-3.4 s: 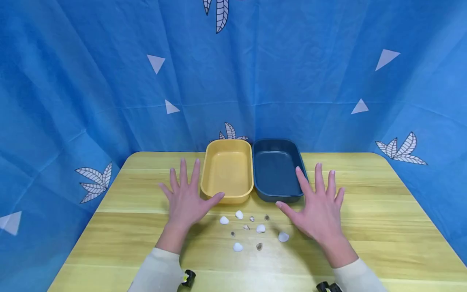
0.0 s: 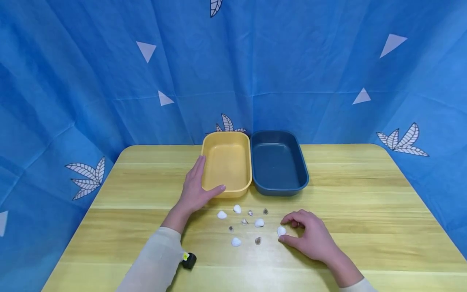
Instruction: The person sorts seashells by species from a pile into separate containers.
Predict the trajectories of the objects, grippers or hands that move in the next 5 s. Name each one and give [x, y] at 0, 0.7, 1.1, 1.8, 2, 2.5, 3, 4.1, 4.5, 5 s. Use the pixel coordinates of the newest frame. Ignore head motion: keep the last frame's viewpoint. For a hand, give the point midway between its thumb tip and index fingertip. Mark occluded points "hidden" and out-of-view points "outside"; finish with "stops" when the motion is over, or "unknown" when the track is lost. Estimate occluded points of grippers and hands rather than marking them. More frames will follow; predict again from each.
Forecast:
white seashell: [281, 231] [282, 231] [283, 223] [277, 203] [271, 195] [252, 174] [242, 154] [237, 152] [237, 165] [237, 165]
right hand: [282, 230] [283, 230] [285, 224] [280, 204] [274, 197] [255, 175] [244, 154] stops

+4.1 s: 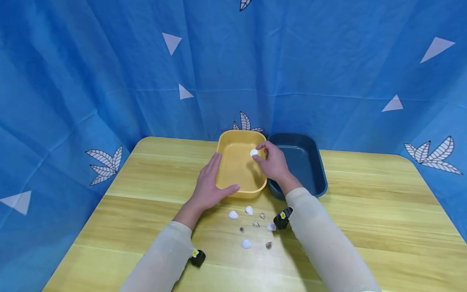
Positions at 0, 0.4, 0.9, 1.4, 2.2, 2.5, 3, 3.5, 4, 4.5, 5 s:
white seashell: [254, 152] [254, 166] stops
white seashell: [271, 227] [271, 227] [271, 227] [271, 227] [271, 227] [271, 227] [271, 227] [272, 226] [271, 226] [268, 216] [262, 188]
right hand: [256, 153] [257, 153] [259, 152] [266, 167] [273, 205] [274, 215] [274, 225] [274, 227] [273, 228] [269, 216] [264, 189]

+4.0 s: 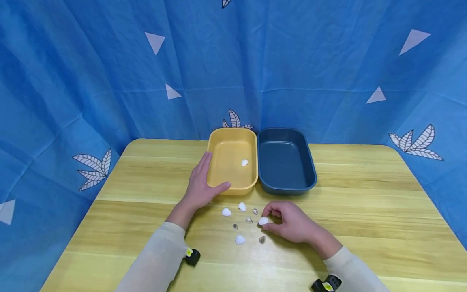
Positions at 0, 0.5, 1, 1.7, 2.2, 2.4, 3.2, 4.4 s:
white seashell: [263, 221] [259, 211] [252, 184] [236, 155] [235, 149] [235, 149] [236, 165] [236, 165]
right hand: [265, 223] [260, 212] [254, 186] [239, 156] [238, 150] [238, 150] [236, 151] [246, 164]

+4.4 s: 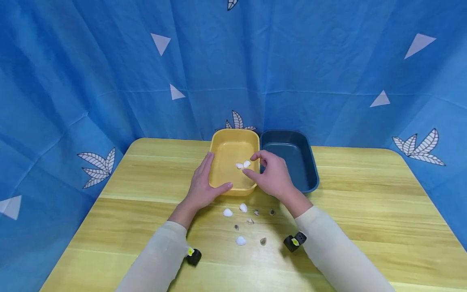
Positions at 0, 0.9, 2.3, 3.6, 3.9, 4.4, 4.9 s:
white seashell: [244, 208] [244, 208] [244, 208] [245, 198] [248, 185] [250, 162] [240, 153]
right hand: [249, 165] [250, 200] [246, 208] [247, 199] [249, 187] [251, 163] [242, 154]

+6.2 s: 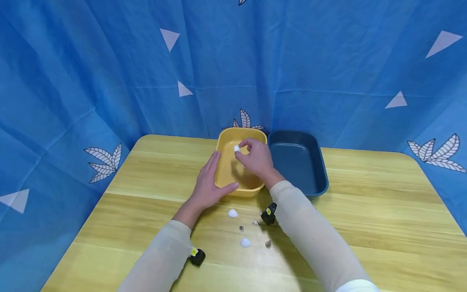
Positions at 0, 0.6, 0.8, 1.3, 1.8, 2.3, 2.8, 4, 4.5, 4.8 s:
white seashell: [236, 148] [233, 161] stops
right hand: [239, 150] [239, 150] [239, 150] [241, 153] [246, 164] [246, 190] [250, 215] [247, 244] stops

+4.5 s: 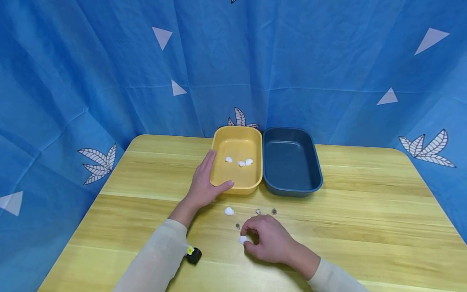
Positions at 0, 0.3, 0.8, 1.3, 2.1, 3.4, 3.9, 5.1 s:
white seashell: [243, 239] [243, 239] [241, 242] [242, 242] [246, 222] [248, 152] [244, 146] [243, 145]
right hand: [245, 239] [244, 241] [244, 241] [244, 241] [249, 222] [251, 154] [247, 147] [245, 145]

